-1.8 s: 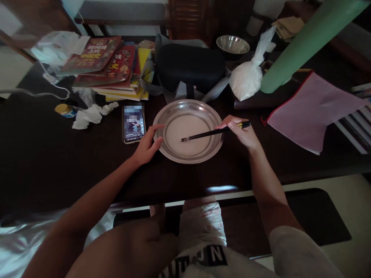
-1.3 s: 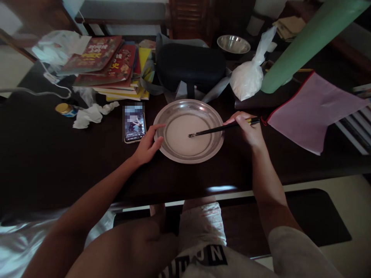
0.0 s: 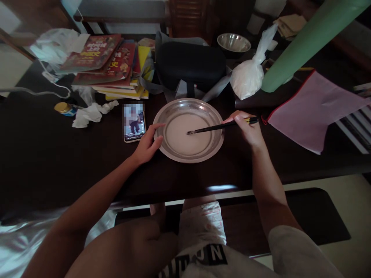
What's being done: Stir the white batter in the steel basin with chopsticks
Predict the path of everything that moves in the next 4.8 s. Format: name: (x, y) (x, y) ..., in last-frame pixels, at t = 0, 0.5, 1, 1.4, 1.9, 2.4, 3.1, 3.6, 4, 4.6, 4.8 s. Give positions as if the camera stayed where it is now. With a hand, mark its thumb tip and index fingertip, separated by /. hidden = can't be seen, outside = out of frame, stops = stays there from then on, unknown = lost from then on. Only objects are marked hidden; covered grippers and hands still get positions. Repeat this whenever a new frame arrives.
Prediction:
pair of black chopsticks: (223, 126) (221, 131) (218, 127) (223, 127) (221, 132) (220, 127) (222, 127) (220, 133) (216, 130) (221, 133) (224, 128)

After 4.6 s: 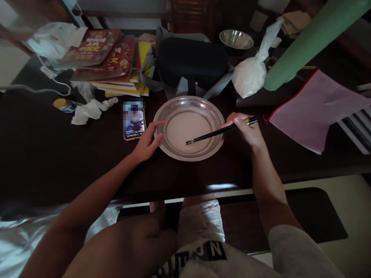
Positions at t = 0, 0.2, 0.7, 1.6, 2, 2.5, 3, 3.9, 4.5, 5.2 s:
pair of black chopsticks: (222, 131) (225, 126) (218, 130) (229, 123) (230, 123) (222, 129) (216, 126) (227, 121) (219, 127) (220, 126)
right hand: (234, 117)/(225, 125) (237, 115)/(226, 122) (232, 119)/(223, 126) (240, 112)/(231, 119) (242, 110)/(232, 118) (236, 114)/(226, 123) (231, 117)/(223, 124) (238, 111)/(229, 118) (233, 117)/(225, 123) (235, 115)/(227, 118)

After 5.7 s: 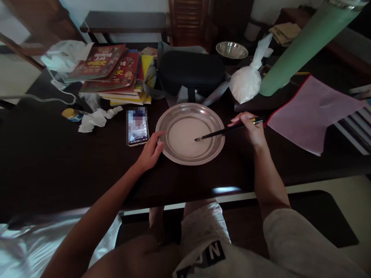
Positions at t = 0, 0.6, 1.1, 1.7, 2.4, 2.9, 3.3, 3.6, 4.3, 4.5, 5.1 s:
pair of black chopsticks: (228, 130) (226, 127) (224, 132) (225, 131) (221, 133) (227, 129) (227, 132) (227, 131) (225, 133) (225, 128) (219, 131)
left hand: (163, 143)/(166, 133) (163, 143)/(167, 132) (163, 145)/(157, 122) stops
right hand: (239, 116)/(231, 122) (238, 117)/(231, 124) (237, 119)/(230, 126) (236, 118)/(228, 125) (234, 120)/(227, 126) (237, 117)/(229, 124) (236, 117)/(229, 125) (237, 117)/(230, 124) (236, 118)/(228, 126) (235, 119)/(228, 125) (232, 122)/(225, 127)

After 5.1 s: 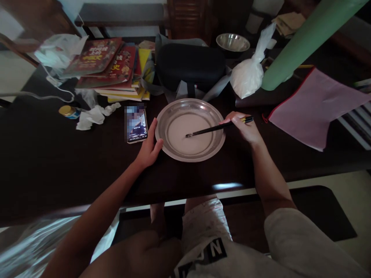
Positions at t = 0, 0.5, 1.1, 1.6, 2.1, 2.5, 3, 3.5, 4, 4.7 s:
pair of black chopsticks: (220, 127) (228, 127) (225, 124) (221, 129) (224, 124) (227, 127) (219, 128) (227, 125) (220, 128) (221, 125)

